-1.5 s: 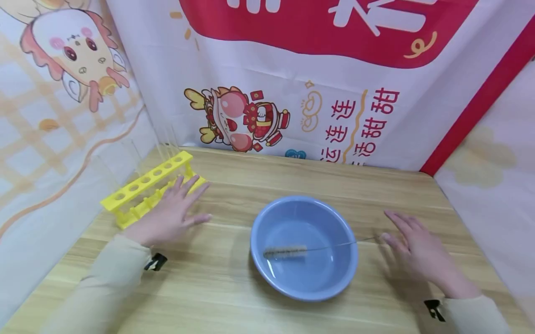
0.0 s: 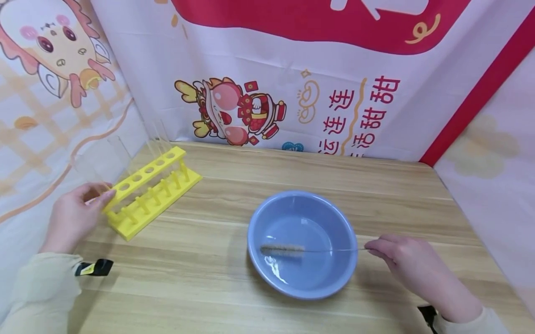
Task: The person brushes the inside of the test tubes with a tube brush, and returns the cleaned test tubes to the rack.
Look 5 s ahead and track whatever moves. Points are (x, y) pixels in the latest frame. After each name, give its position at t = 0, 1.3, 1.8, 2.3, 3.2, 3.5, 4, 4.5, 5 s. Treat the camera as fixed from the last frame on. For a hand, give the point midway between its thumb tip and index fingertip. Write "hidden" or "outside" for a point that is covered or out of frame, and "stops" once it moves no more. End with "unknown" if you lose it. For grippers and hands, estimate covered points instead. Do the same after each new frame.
wire tube brush with tan bristles: (315, 250) (346, 225) (341, 232) (332, 234) (318, 235) (317, 236) (312, 239) (300, 235) (298, 234)
clear glass test tube: (99, 183) (224, 208) (227, 211) (237, 210) (259, 217) (261, 217) (276, 223) (294, 233) (294, 233)
left hand: (110, 188) (219, 211) (222, 214) (234, 214) (248, 217) (255, 217) (270, 225) (290, 232) (289, 235)
right hand: (364, 250) (414, 246) (413, 251) (401, 254) (382, 256) (383, 260) (377, 265) (360, 267) (370, 255)

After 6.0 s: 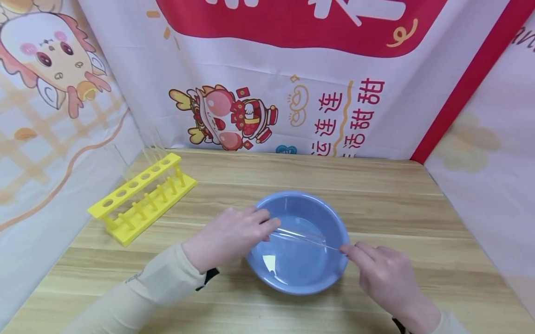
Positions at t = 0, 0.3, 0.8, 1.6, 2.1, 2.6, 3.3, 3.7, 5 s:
wire tube brush with tan bristles: (283, 231) (285, 231) (294, 233) (305, 237) (311, 241) (317, 244) (314, 233) (317, 239) (297, 238)
clear glass test tube: (274, 229) (273, 228) (268, 224) (259, 222) (254, 221) (254, 222) (252, 217) (256, 221) (270, 225)
left hand: (269, 235) (269, 233) (262, 229) (254, 224) (251, 222) (252, 223) (249, 219) (252, 222) (265, 223)
right hand: (348, 250) (344, 249) (352, 252) (362, 261) (370, 266) (376, 270) (383, 256) (396, 257) (357, 262)

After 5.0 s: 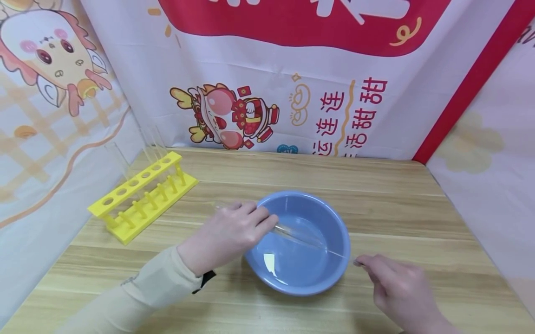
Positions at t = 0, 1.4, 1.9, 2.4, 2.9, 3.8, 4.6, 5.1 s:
wire tube brush with tan bristles: (298, 238) (285, 233) (284, 232) (286, 233) (293, 234) (302, 237) (310, 242) (319, 245)
clear glass test tube: (270, 225) (279, 230) (275, 229) (269, 226) (263, 224) (255, 222) stops
left hand: (266, 223) (276, 233) (271, 232) (265, 230) (259, 227) (252, 224) stops
right hand: (358, 263) (350, 252) (355, 252) (352, 251) (354, 258) (361, 262) (373, 268) (384, 271)

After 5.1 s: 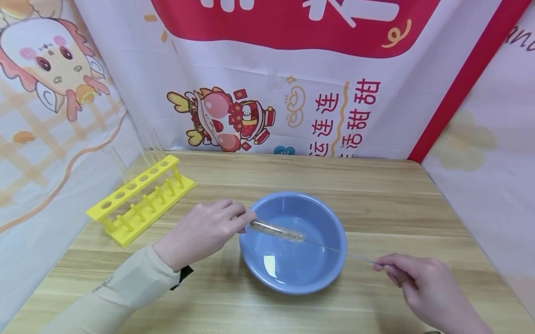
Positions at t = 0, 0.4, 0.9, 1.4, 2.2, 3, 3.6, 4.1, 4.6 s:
wire tube brush with tan bristles: (313, 243) (320, 243) (320, 238) (321, 240) (304, 238) (283, 234) (284, 231) (282, 232) (286, 232)
clear glass test tube: (250, 223) (252, 223) (251, 220) (254, 221) (269, 225) (279, 230) (279, 229) (275, 231) (268, 228)
left hand: (247, 224) (248, 224) (247, 222) (252, 223) (264, 222) (274, 224) (274, 229) (270, 234) (263, 234)
right hand: (377, 267) (383, 267) (396, 258) (400, 259) (372, 260) (346, 261) (347, 245) (345, 246) (351, 246)

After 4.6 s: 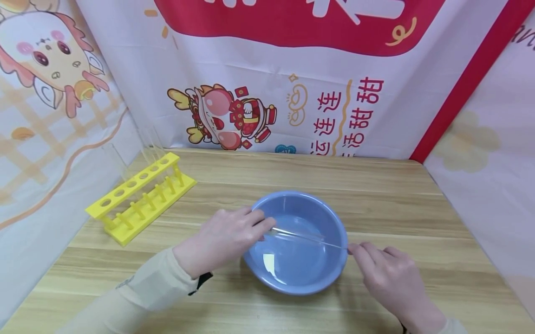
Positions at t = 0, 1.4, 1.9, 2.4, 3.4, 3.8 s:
wire tube brush with tan bristles: (288, 233) (314, 239) (318, 239) (323, 242) (352, 246) (347, 250)
clear glass test tube: (270, 228) (255, 222) (251, 220) (244, 217) (234, 208) (236, 209)
left hand: (265, 234) (251, 225) (249, 222) (244, 220) (232, 207) (235, 206)
right hand: (354, 247) (376, 265) (380, 265) (386, 265) (418, 267) (411, 267)

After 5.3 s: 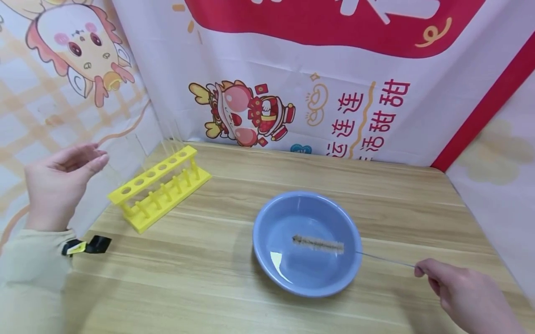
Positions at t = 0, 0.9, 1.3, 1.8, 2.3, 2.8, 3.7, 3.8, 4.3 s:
wire tube brush with tan bristles: (354, 251) (354, 252) (353, 255) (353, 255) (353, 256) (354, 256) (361, 235) (361, 234) (357, 229)
clear glass test tube: (99, 156) (103, 163) (119, 184) (119, 185) (117, 179) stops
clear glass test tube: (148, 161) (148, 161) (148, 161) (148, 161) (148, 161) (149, 161) (158, 121) (166, 122) (249, 180)
left hand: (101, 154) (120, 174) (127, 183) (127, 184) (118, 156) (140, 147) (149, 99) (160, 101) (248, 180)
right hand: (423, 276) (423, 278) (422, 279) (422, 278) (422, 279) (421, 282) (426, 268) (426, 267) (417, 259)

